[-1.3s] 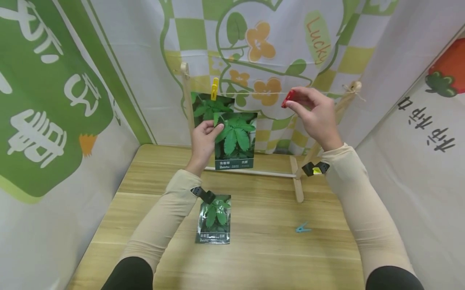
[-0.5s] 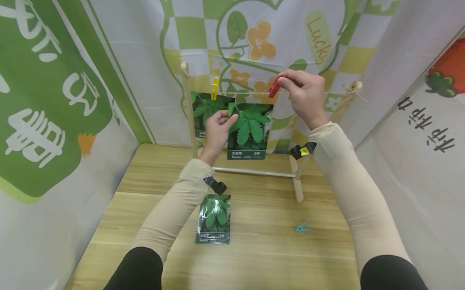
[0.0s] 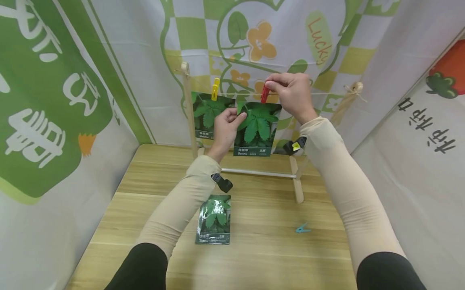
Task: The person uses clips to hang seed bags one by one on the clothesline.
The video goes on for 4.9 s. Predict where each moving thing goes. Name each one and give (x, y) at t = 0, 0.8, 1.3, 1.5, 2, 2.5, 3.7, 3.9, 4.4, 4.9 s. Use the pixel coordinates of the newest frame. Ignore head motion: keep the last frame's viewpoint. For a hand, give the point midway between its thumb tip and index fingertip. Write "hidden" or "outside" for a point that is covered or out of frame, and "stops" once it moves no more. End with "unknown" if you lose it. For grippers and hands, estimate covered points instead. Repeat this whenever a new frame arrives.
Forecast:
left hand: (239, 113) (238, 113) (235, 113) (233, 113) (231, 115) (229, 123) (222, 148) (222, 152) (219, 163) (214, 173)
right hand: (258, 84) (257, 92) (258, 94) (260, 96) (265, 105) (266, 121) (276, 154) (277, 159) (280, 172) (285, 182)

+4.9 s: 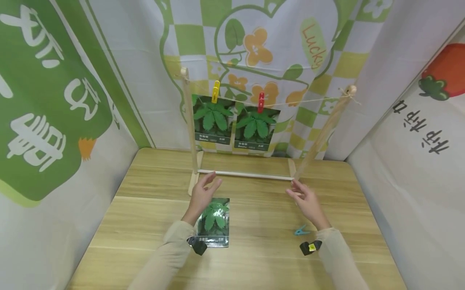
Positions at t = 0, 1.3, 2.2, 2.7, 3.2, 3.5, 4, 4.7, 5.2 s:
green seed bag: (214, 222) (214, 222) (214, 222) (214, 222) (214, 222) (216, 223) (219, 223) (221, 226) (225, 221)
blue clip: (301, 232) (301, 232) (298, 229) (298, 229) (300, 223) (301, 222) (302, 220) (299, 220) (299, 214)
left hand: (213, 175) (203, 194) (198, 202) (201, 202) (203, 203) (208, 206) (208, 203) (209, 204) (212, 200)
right hand: (283, 184) (298, 218) (297, 216) (294, 215) (295, 216) (293, 220) (291, 219) (288, 213) (288, 205)

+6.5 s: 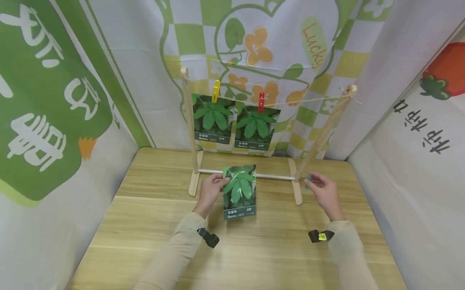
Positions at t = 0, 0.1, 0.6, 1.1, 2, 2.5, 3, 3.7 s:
green seed bag: (240, 192) (242, 190) (250, 178) (257, 170) (270, 157) (276, 148) (285, 143) (295, 137)
blue clip: (308, 180) (309, 177) (312, 166) (312, 152) (313, 132) (313, 119) (316, 102) (312, 97)
left hand: (223, 177) (225, 174) (231, 164) (237, 155) (251, 143) (255, 134) (265, 130) (276, 124)
right hand: (299, 176) (300, 173) (302, 162) (304, 148) (306, 128) (306, 115) (310, 95) (304, 90)

